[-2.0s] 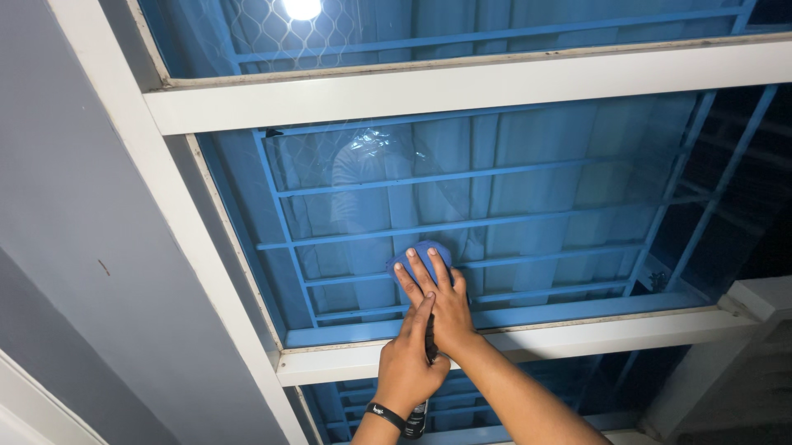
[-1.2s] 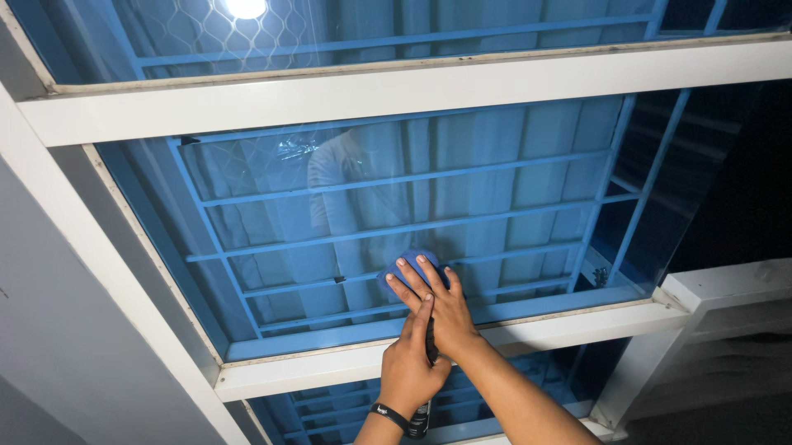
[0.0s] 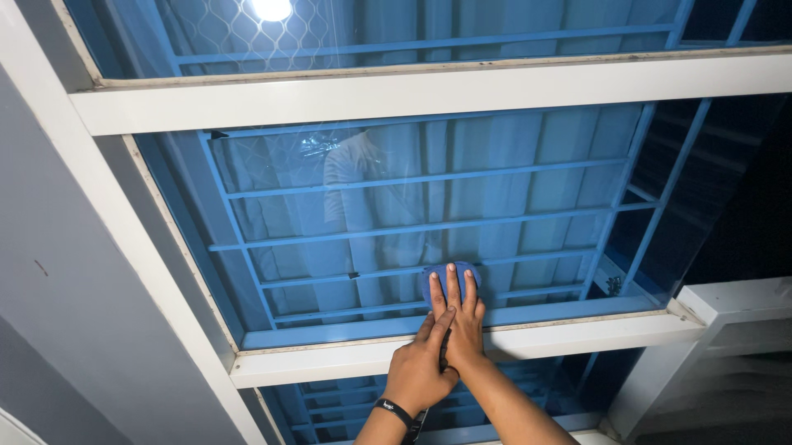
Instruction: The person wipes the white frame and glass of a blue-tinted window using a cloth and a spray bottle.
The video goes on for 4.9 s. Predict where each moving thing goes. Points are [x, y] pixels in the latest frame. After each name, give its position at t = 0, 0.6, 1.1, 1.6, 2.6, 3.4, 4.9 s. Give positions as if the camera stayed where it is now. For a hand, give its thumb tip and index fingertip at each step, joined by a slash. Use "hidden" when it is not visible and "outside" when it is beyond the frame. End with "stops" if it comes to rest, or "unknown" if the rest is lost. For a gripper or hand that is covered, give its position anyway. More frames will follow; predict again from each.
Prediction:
blue cloth: [452, 281] [392, 287] [373, 292] [413, 293] [470, 297] [384, 302] [463, 306]
black spray bottle: [429, 381] [367, 399] [358, 406] [411, 395] [454, 394] [371, 405] [463, 400]
left hand: [449, 371]/[450, 306] [385, 380]/[386, 316] [375, 388]/[369, 322] [424, 387]/[415, 321] [466, 387]/[470, 323] [383, 400]/[382, 331] [474, 392]/[470, 332]
right hand: [435, 313]/[435, 274] [374, 322]/[372, 282] [361, 330]/[348, 294] [399, 341]/[386, 300] [450, 332]/[453, 291] [367, 341]/[366, 299] [455, 344]/[439, 314]

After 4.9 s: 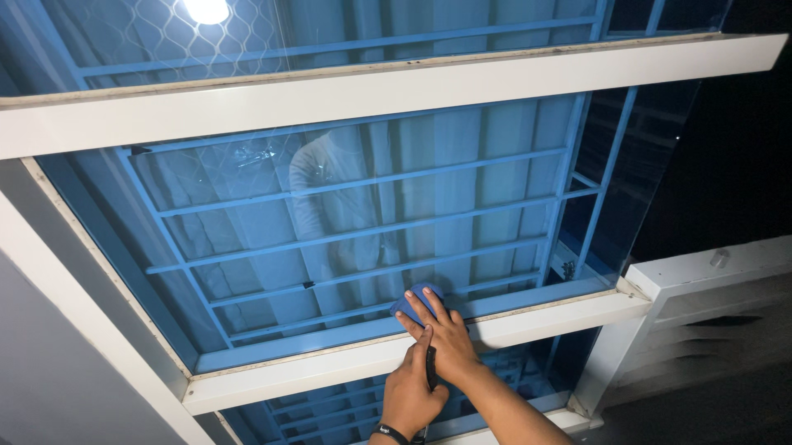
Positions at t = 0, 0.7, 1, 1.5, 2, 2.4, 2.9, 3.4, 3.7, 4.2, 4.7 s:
blue cloth: [421, 303] [417, 320] [390, 340] [350, 350] [357, 350] [401, 339] [445, 326] [470, 324] [474, 327] [453, 328] [440, 331]
black spray bottle: [424, 398] [409, 410] [379, 429] [335, 444] [349, 437] [398, 423] [447, 404] [474, 395] [475, 394] [443, 419] [428, 431]
left hand: [436, 388]/[428, 328] [420, 404]/[419, 342] [393, 419]/[393, 357] [348, 436]/[341, 372] [362, 430]/[351, 371] [410, 413]/[398, 360] [460, 397]/[446, 346] [489, 390]/[474, 341] [486, 393]/[474, 343] [457, 401]/[449, 348] [441, 409]/[434, 354]
right hand: [416, 342]/[398, 314] [401, 358]/[393, 323] [375, 376]/[369, 341] [328, 392]/[325, 356] [339, 392]/[332, 359] [384, 379]/[377, 348] [431, 366]/[423, 335] [457, 359]/[448, 328] [458, 357]/[450, 329] [434, 364]/[429, 331] [419, 369]/[416, 333]

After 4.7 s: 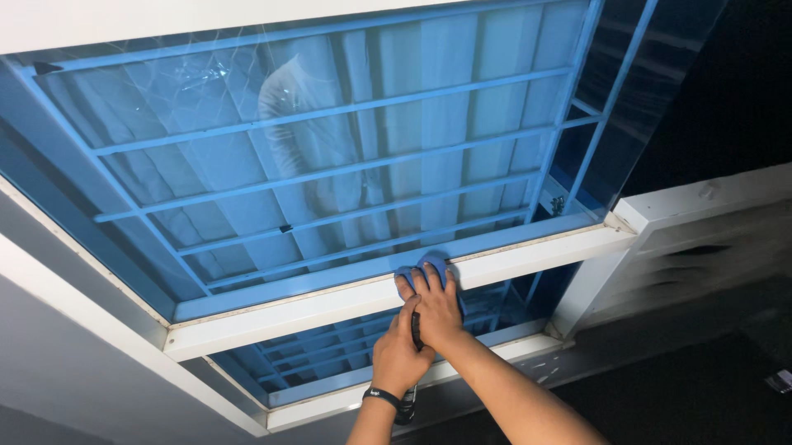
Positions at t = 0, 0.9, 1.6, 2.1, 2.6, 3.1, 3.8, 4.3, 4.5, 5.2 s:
blue cloth: [422, 272] [419, 270] [472, 259] [494, 255] [490, 259] [462, 264] [425, 258] [446, 239] [467, 231] [500, 225]
black spray bottle: [411, 367] [427, 357] [482, 340] [500, 336] [481, 346] [446, 354] [429, 350] [455, 319] [476, 310] [500, 300]
left hand: [424, 347]/[416, 296] [439, 336]/[420, 290] [493, 321]/[476, 275] [514, 316]/[501, 271] [499, 327]/[490, 278] [462, 335]/[455, 286] [440, 339]/[429, 283] [464, 324]/[451, 266] [484, 314]/[472, 258] [509, 306]/[502, 252]
right hand: [402, 310]/[398, 275] [406, 309]/[395, 276] [459, 294]/[449, 265] [482, 284]/[470, 259] [470, 293]/[467, 260] [441, 295]/[437, 264] [415, 296]/[402, 269] [446, 273]/[425, 246] [462, 265]/[444, 238] [482, 263]/[479, 228]

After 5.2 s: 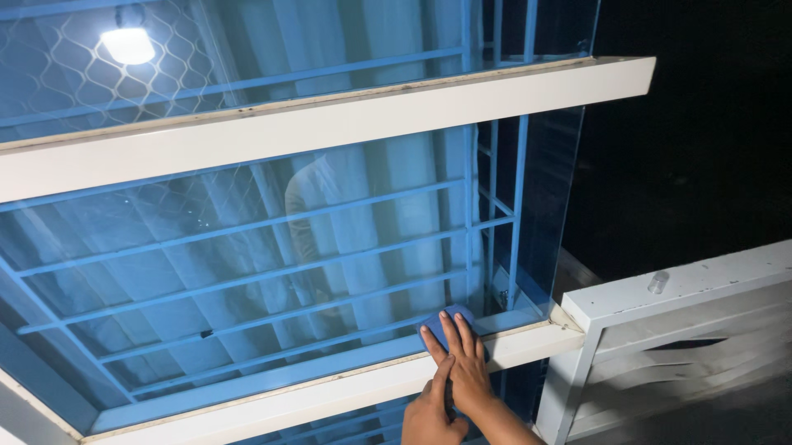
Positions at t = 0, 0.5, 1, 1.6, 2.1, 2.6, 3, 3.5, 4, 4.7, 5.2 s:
blue cloth: [447, 326] [400, 331] [339, 340] [364, 326] [424, 312] [420, 309] [367, 321] [336, 329] [377, 308] [408, 286] [354, 284]
black spray bottle: [445, 414] [389, 427] [327, 444] [369, 428] [420, 412] [403, 418] [352, 429] [330, 439] [377, 417] [392, 399] [341, 399]
left hand: [457, 421]/[448, 356] [399, 434]/[393, 365] [341, 444]/[326, 375] [382, 424]/[366, 358] [433, 408]/[424, 343] [417, 410]/[414, 344] [366, 420]/[356, 354] [344, 423]/[328, 359] [391, 398]/[378, 336] [406, 384]/[405, 316] [356, 388]/[344, 319]
right hand: [431, 368]/[423, 329] [380, 376]/[372, 334] [327, 379]/[300, 350] [369, 366]/[335, 339] [419, 346]/[394, 318] [398, 355]/[388, 313] [343, 367]/[330, 328] [319, 372]/[298, 339] [367, 344]/[345, 318] [383, 330]/[375, 288] [332, 330]/[314, 291]

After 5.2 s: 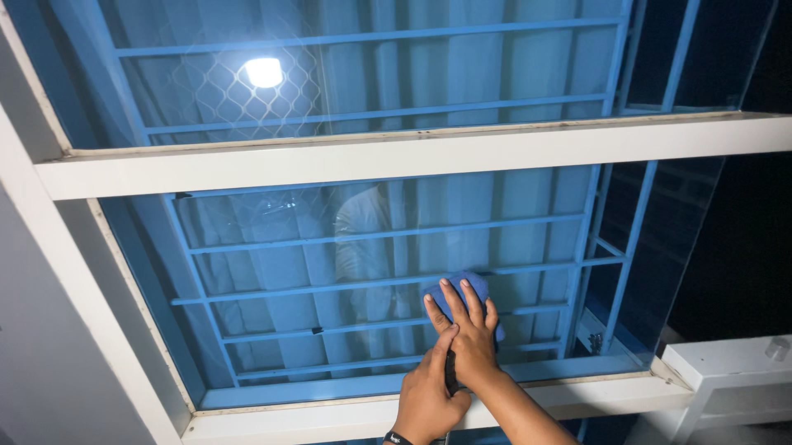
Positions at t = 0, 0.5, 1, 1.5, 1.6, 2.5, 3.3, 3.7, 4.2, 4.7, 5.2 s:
blue cloth: [459, 297] [444, 292] [483, 278] [514, 268] [505, 268] [459, 245] [528, 224] [488, 215] [446, 205] [470, 198] [516, 191]
black spray bottle: [445, 399] [446, 391] [483, 380] [489, 373] [480, 375] [453, 364] [489, 344] [453, 340] [430, 333] [467, 326] [492, 318]
left hand: [458, 392]/[453, 326] [456, 387]/[443, 321] [495, 375]/[487, 307] [503, 365]/[511, 300] [493, 363]/[502, 298] [473, 349]/[464, 279] [519, 323]/[525, 254] [478, 320]/[480, 246] [451, 314]/[443, 238] [487, 304]/[475, 227] [518, 296]/[516, 219]
right hand: [433, 337]/[425, 297] [428, 332]/[411, 301] [470, 317]/[452, 286] [480, 308]/[484, 264] [471, 305]/[476, 261] [443, 287]/[427, 256] [490, 262]/[494, 219] [450, 259]/[453, 211] [421, 256]/[408, 212] [453, 245]/[435, 208] [487, 234]/[482, 186]

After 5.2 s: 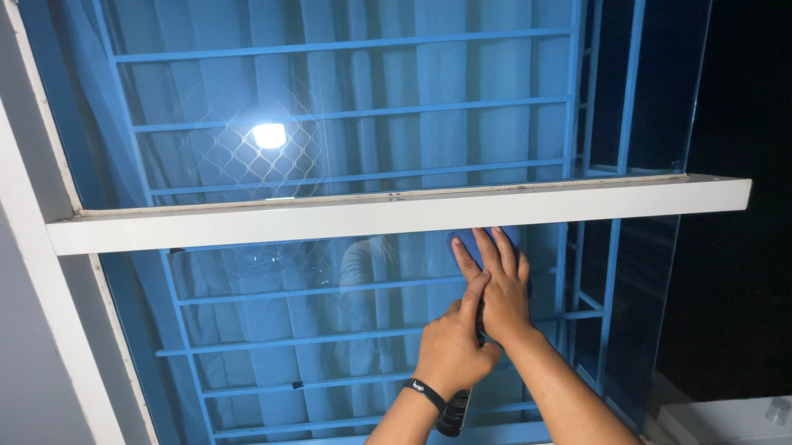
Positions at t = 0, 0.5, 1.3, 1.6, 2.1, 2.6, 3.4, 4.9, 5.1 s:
blue cloth: [485, 246] [466, 248] [466, 251] [505, 253] [499, 281] [427, 294] [281, 297] hidden hidden
black spray bottle: [464, 370] [420, 371] [459, 374] [496, 378] [472, 403] [392, 422] outside [150, 429] [152, 419]
left hand: [490, 347]/[484, 272] [451, 342]/[447, 267] [481, 351]/[471, 278] [517, 358]/[508, 285] [493, 382]/[491, 310] [415, 397]/[412, 323] [246, 417]/[220, 343] [156, 395]/[102, 358] [154, 390]/[109, 347]
right hand: [461, 286]/[453, 241] [431, 277]/[432, 230] [455, 288]/[435, 253] [491, 291]/[472, 257] [473, 315]/[467, 275] [401, 326]/[391, 289] [265, 337]/[244, 299] outside/[153, 410] outside/[160, 413]

